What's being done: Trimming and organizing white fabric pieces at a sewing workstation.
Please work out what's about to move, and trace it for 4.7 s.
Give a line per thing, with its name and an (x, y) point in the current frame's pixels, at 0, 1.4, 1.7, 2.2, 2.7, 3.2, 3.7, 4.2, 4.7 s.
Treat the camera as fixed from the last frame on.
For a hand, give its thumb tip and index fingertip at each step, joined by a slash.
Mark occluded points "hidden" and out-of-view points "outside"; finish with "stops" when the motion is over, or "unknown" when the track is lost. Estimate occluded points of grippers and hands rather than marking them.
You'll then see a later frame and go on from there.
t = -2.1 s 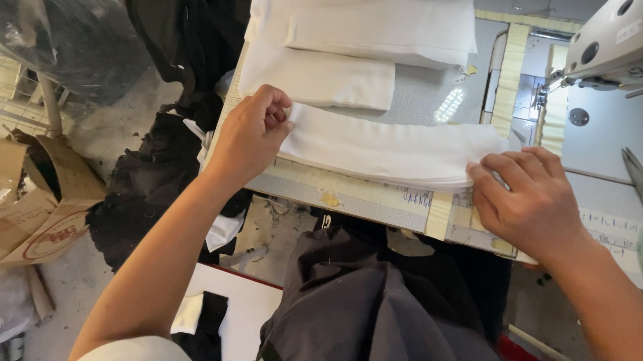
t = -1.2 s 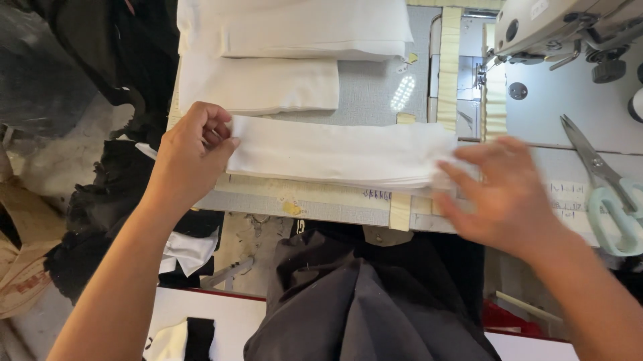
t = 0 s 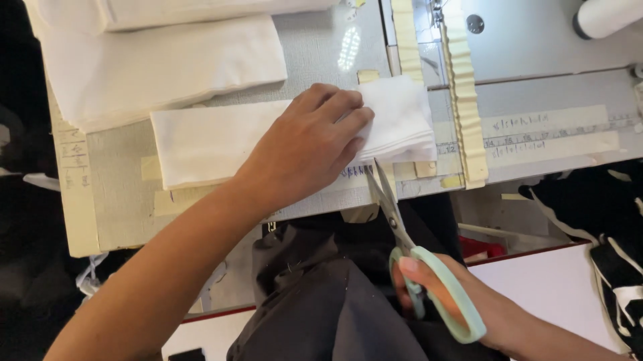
scissors with mint green handles: (412, 251) (477, 312) outside outside outside outside outside outside (579, 332)
stack of white fabric strips: (271, 138) (334, 217) (402, 271) (419, 288) (403, 292) (409, 306) (416, 319) (420, 330) (367, 282)
left hand: (359, 129)/(366, 115) (424, 208)/(487, 163) (500, 338)/(581, 276) outside outside outside outside outside (442, 350)/(589, 254)
right hand: (399, 253)/(403, 288) (409, 279)/(430, 285) (442, 324)/(457, 291) outside/(437, 328) outside/(466, 328) (464, 360)/(426, 282) outside/(441, 273) outside/(446, 278) (506, 318)/(533, 290)

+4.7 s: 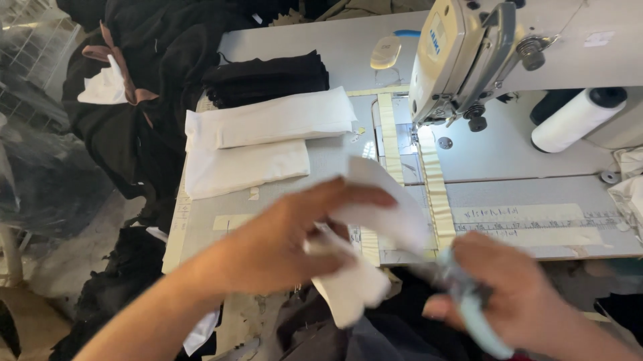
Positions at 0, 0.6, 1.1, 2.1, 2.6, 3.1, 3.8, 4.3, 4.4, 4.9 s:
scissors with mint green handles: (452, 286) (517, 186) (514, 193) (507, 207) stops
stack of white fabric strips: (347, 281) (333, 207) (333, 207) (289, 208) (288, 210) (282, 202) (224, 158) (253, 180) (262, 182) (253, 179)
small white fabric offcuts: (387, 206) (232, 183) outside outside outside outside outside hidden hidden hidden
left hand: (339, 248)/(385, 196) (227, 202)/(232, 195) outside (221, 210)/(213, 198) (230, 219)/(230, 200) (235, 212)/(216, 219) (161, 169)/(134, 145) (200, 182)/(184, 175) (209, 183)/(193, 178) (194, 170)/(186, 171)
right hand: (431, 300)/(458, 288) (510, 202)/(525, 184) unknown

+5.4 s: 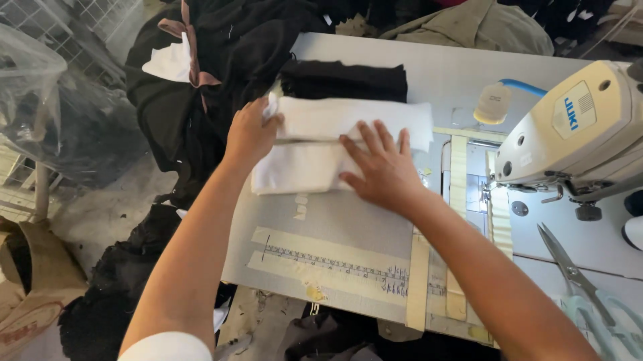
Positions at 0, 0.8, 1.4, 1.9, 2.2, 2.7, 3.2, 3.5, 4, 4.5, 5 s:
stack of white fabric strips: (347, 120) (355, 114) (351, 119) (357, 109) (353, 108) (355, 111) (381, 60) (485, 171) (484, 358) (468, 350) (465, 355)
left hand: (278, 116)/(268, 103) (281, 102)/(273, 89) (273, 105)/(271, 102) (275, 106)/(267, 91) (270, 76)/(273, 63) (280, 107)/(269, 107) (344, 24)/outside (555, 133)/outside outside/(559, 328) (508, 326)/(498, 331) (515, 302)/(502, 305)
right hand: (342, 177)/(343, 139) (340, 198)/(338, 160) (368, 155)/(375, 123) (388, 146)/(393, 116) (388, 146)/(395, 117) (386, 144)/(392, 116) (406, 122)/(424, 86) (537, 142)/(583, 87) (519, 324)/(568, 328) (530, 327)/(535, 314) (522, 332)/(526, 311)

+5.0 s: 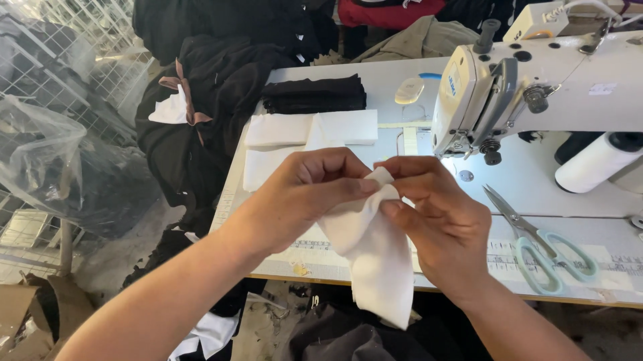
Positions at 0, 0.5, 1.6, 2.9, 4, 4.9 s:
stack of white fabric strips: (374, 246) (367, 216) (354, 232) (352, 233) (363, 234) (374, 240)
left hand: (371, 183)/(371, 191) (365, 154)/(374, 146) (282, 222)/(275, 229) (275, 228)/(286, 215) (303, 237)/(302, 223) (360, 252)/(360, 242)
right hand: (388, 208)/(386, 193) (357, 243)/(357, 217) (427, 243)/(423, 244) (440, 260)/(440, 255) (404, 246)/(402, 221) (366, 247)/(375, 241)

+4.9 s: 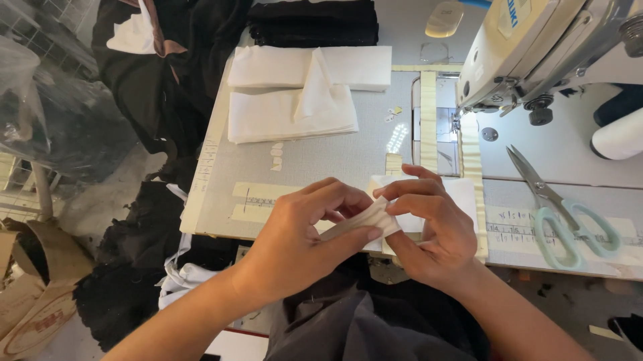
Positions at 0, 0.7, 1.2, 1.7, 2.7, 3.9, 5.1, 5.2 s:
scissors with mint green handles: (555, 204) (555, 204) (555, 204) (555, 204) (555, 204) (436, 287) (437, 285) (442, 291)
stack of white fabric strips: (392, 213) (410, 213) (420, 133) (298, 107) (349, 189) (340, 178) (373, 199) (378, 206)
right hand: (380, 218)/(393, 213) (381, 224)/(393, 195) (412, 191)/(401, 175) (415, 192)/(405, 170) (417, 186)/(422, 190) (431, 291)/(413, 314) (420, 293)/(433, 309) (424, 302)/(442, 314)

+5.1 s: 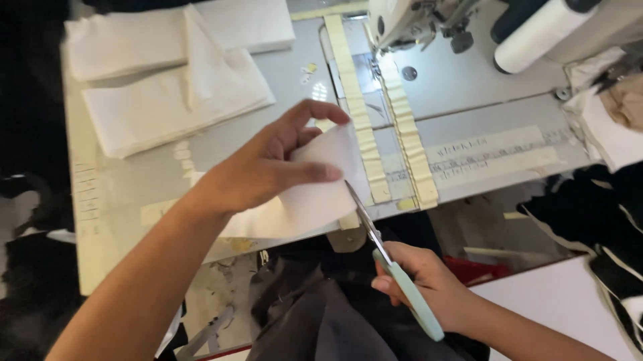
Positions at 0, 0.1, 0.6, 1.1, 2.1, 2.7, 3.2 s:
scissors with mint green handles: (387, 259) (390, 260) (393, 261) (388, 254) (394, 262) (386, 268) (433, 133)
stack of white fabric strips: (296, 201) (303, 213) (369, 240) (400, 243) (417, 278) (410, 341) (276, 213)
left hand: (337, 169)/(346, 130) (340, 188)/(356, 148) (381, 231)/(409, 177) (390, 247)/(431, 190) (402, 288)/(453, 230) (418, 324)/(437, 240) (272, 130)/(323, 78)
right hand: (373, 275)/(388, 284) (379, 283)/(398, 287) (397, 298)/(406, 276) (408, 294)/(385, 255) (417, 317)/(379, 255) (412, 333)/(386, 287) (450, 167)/(468, 169)

